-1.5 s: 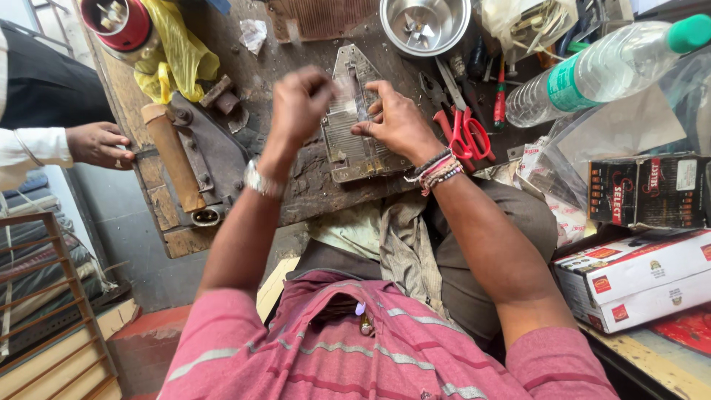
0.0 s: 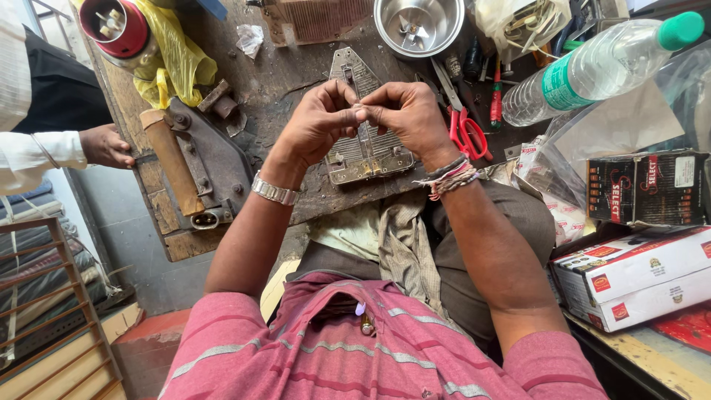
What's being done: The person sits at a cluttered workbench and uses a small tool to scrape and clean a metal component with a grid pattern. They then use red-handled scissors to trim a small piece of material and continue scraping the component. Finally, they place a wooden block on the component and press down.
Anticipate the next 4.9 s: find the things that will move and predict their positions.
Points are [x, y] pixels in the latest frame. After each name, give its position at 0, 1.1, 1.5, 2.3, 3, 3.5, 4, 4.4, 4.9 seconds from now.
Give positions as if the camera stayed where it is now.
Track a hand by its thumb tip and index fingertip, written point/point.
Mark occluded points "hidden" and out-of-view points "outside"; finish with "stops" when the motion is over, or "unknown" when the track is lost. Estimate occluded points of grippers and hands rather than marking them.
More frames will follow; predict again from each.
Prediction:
iron top plate with wooden handle: [318, 18] [318, 18] [318, 18] [318, 18] [318, 18] [318, 18] [318, 18] [318, 18] [338, 24]
small translucent mica piece: [360, 107] [356, 108] [363, 105] [342, 37] [341, 33] [345, 26] [337, 31] hidden hidden
left hand: [359, 110]/[354, 100] [354, 102]/[356, 97] [358, 110]/[359, 102] [333, 35]/[334, 34] [333, 29]/[334, 29] [337, 22]/[336, 29] [331, 29]/[331, 34] [332, 49]/[334, 46] [329, 47]/[335, 43]
right hand: [363, 107]/[362, 104] [361, 106]/[361, 100] [364, 104]/[370, 99] [365, 152]/[365, 122] stops

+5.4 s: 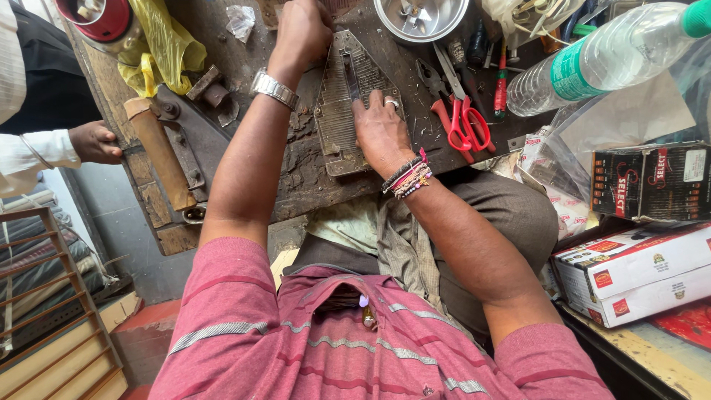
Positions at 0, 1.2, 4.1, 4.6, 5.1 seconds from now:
iron top plate with wooden handle: [333, 6] [287, 6] outside stops
left hand: [326, 26]/[332, 22] [353, 4]/outside unknown
right hand: [362, 142]/[361, 108] [364, 133]/[367, 108] [370, 172]/[371, 154] [374, 167]/[376, 145] [377, 107]/[383, 87]

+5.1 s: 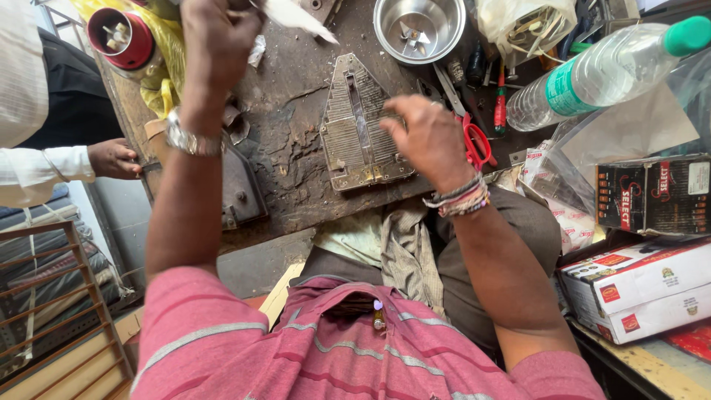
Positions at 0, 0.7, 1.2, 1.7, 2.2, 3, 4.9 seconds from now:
large tapered mica sheet: [295, 17] [343, 98] [356, 75] [382, 95] [380, 109] [383, 117] [381, 125]
left hand: [260, 13]/[264, 7] [315, 93]/[319, 88] [349, 89]/[351, 84] [367, 106]/[366, 103] [368, 120]/[364, 116] [372, 127]/[360, 100] unknown
right hand: [381, 124]/[387, 105] [364, 123]/[366, 97] [356, 119]/[372, 99] [391, 107]/[390, 94] [395, 124]/[402, 105] [398, 131]/[406, 102] [403, 141]/[414, 112]

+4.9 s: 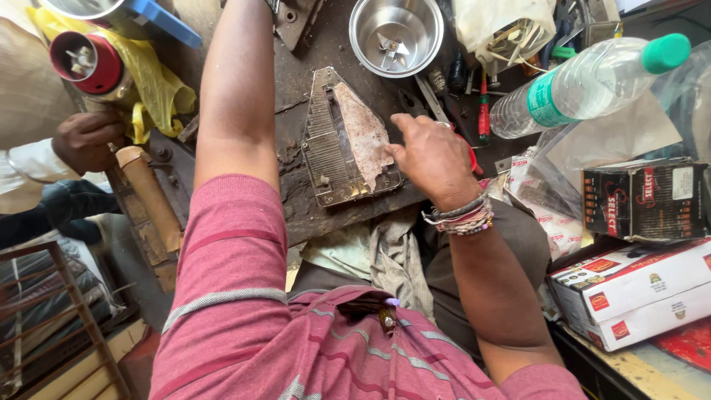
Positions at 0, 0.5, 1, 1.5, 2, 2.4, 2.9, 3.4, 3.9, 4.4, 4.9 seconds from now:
iron top plate with wooden handle: hidden hidden [298, 103] [346, 134] stops
right hand: [388, 151]/[398, 121] [380, 143]/[391, 110] [408, 103]/[416, 87] [409, 103]/[418, 88] [406, 104]/[416, 90] [405, 107]/[415, 89] [399, 118]/[407, 100] [394, 170]/[401, 148] [396, 154]/[401, 144] [393, 160]/[393, 138] [385, 164]/[380, 151]

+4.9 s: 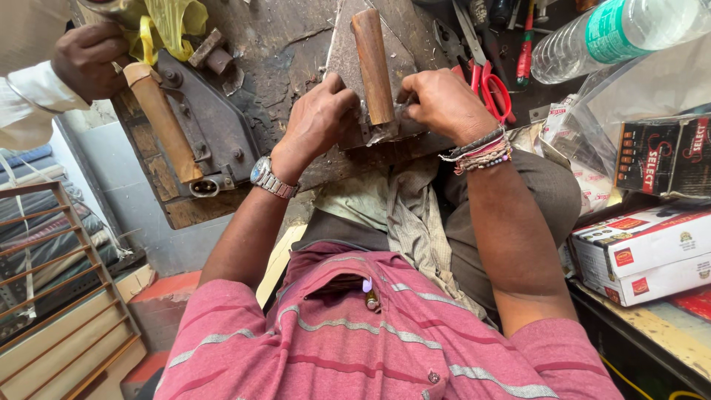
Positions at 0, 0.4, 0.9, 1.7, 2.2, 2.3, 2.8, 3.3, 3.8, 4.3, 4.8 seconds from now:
iron top plate with wooden handle: [372, 76] [372, 74] [371, 74] [388, 85] [386, 94] [386, 92] [385, 92] [384, 89] [380, 86] stops
ragged grey mica scrap: [384, 131] [389, 125] [435, 62] hidden hidden hidden hidden hidden hidden [435, 65] [435, 65]
left hand: [356, 111]/[354, 101] [357, 106]/[355, 95] [282, 70]/[286, 62] [360, 56]/[331, 8] [358, 69]/[341, 23] [358, 71]/[342, 25] [358, 66]/[333, 13] [354, 50]/outside [358, 53]/outside [282, 36]/outside [322, 91]/[312, 57]
right hand: [406, 112]/[401, 97] [402, 118]/[400, 100] [456, 68]/[480, 22] [400, 53]/[404, 11] [394, 56]/[397, 17] [392, 54]/[395, 15] [397, 60]/[398, 23] [418, 49]/[390, 14] [414, 63]/[391, 20] [471, 98]/[475, 61] [482, 110]/[491, 66]

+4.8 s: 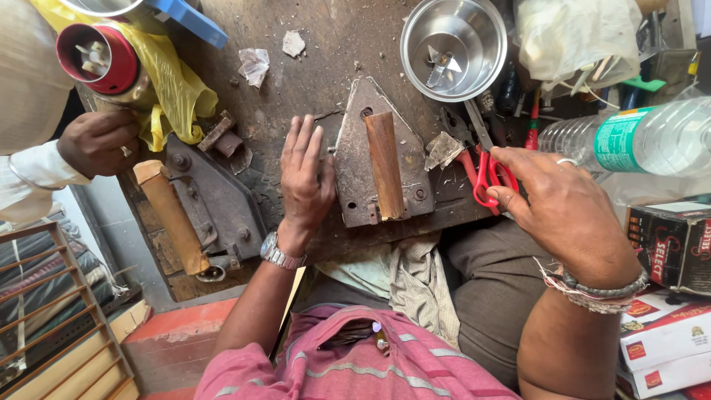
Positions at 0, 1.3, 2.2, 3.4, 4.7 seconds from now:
iron top plate with wooden handle: [382, 159] [385, 147] [369, 151] [366, 158] [367, 158]
left hand: [328, 155]/[319, 126] [348, 98]/[348, 75] [338, 107]/[350, 95] [335, 118]/[350, 105] [335, 107]/[364, 77]
right hand: [490, 192]/[498, 149] [453, 183]/[455, 149] [449, 196]/[451, 155] [439, 211]/[442, 168] [436, 201]/[436, 167]

